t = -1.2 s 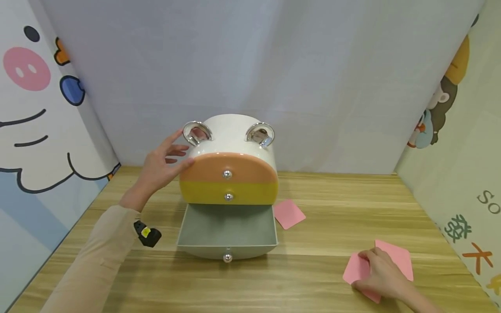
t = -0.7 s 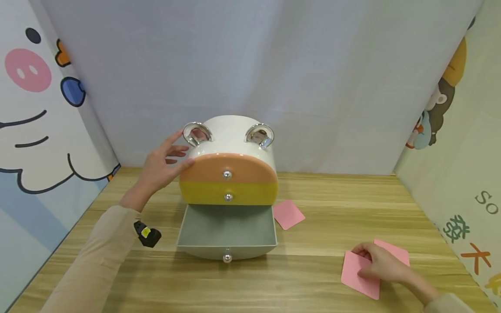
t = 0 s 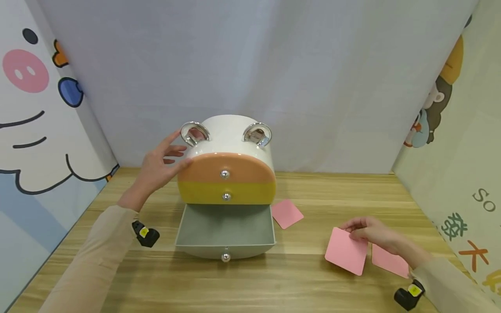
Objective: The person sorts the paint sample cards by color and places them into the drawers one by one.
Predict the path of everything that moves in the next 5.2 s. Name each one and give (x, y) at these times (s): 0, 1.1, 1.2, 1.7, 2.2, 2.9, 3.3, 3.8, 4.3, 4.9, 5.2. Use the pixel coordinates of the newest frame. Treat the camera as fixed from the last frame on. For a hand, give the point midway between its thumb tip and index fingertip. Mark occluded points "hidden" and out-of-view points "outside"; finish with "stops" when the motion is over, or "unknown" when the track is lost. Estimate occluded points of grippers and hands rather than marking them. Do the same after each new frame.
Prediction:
pink paint sample card: (347, 250) (262, 214) (259, 217) (248, 230) (234, 236) stops
pink paint sample card: (390, 260) (390, 260) (390, 260) (390, 260) (390, 260) (390, 260) (390, 260) (388, 258) (383, 258) (345, 230) (306, 210)
right hand: (334, 227) (262, 196) (259, 198) (244, 212) (254, 206) (346, 217) (375, 245) (378, 253) (377, 243) (344, 214) (309, 197)

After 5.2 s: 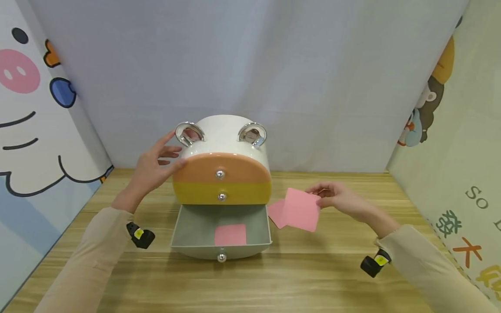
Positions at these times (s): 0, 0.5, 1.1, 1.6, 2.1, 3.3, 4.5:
pink paint sample card: (301, 210) (253, 217) (237, 231) (232, 235) stops
right hand: (304, 197) (262, 202) (243, 216) (251, 210) (279, 200) (283, 210) (278, 205)

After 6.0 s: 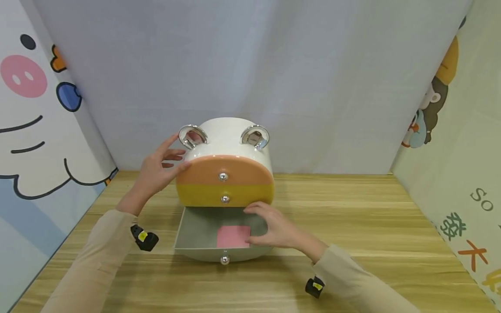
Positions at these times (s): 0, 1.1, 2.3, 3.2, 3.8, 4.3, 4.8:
pink paint sample card: (233, 237) (233, 237) (233, 226) hidden hidden hidden hidden
gray-green drawer with silver knob: (225, 241) (224, 241) (224, 230) (226, 217) stops
right hand: (243, 222) (228, 257) (223, 238) (226, 217) (227, 215) stops

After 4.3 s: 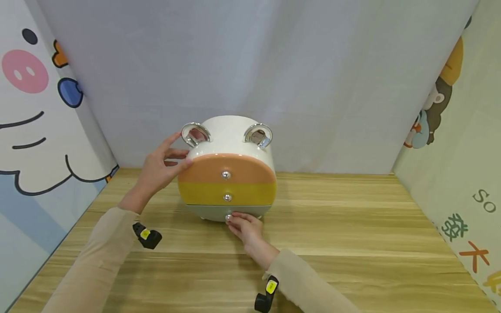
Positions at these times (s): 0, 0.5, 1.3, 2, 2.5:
left hand: (187, 146) (188, 146) (188, 149) (191, 156) unknown
right hand: (228, 212) (228, 212) (260, 216) (229, 214) unknown

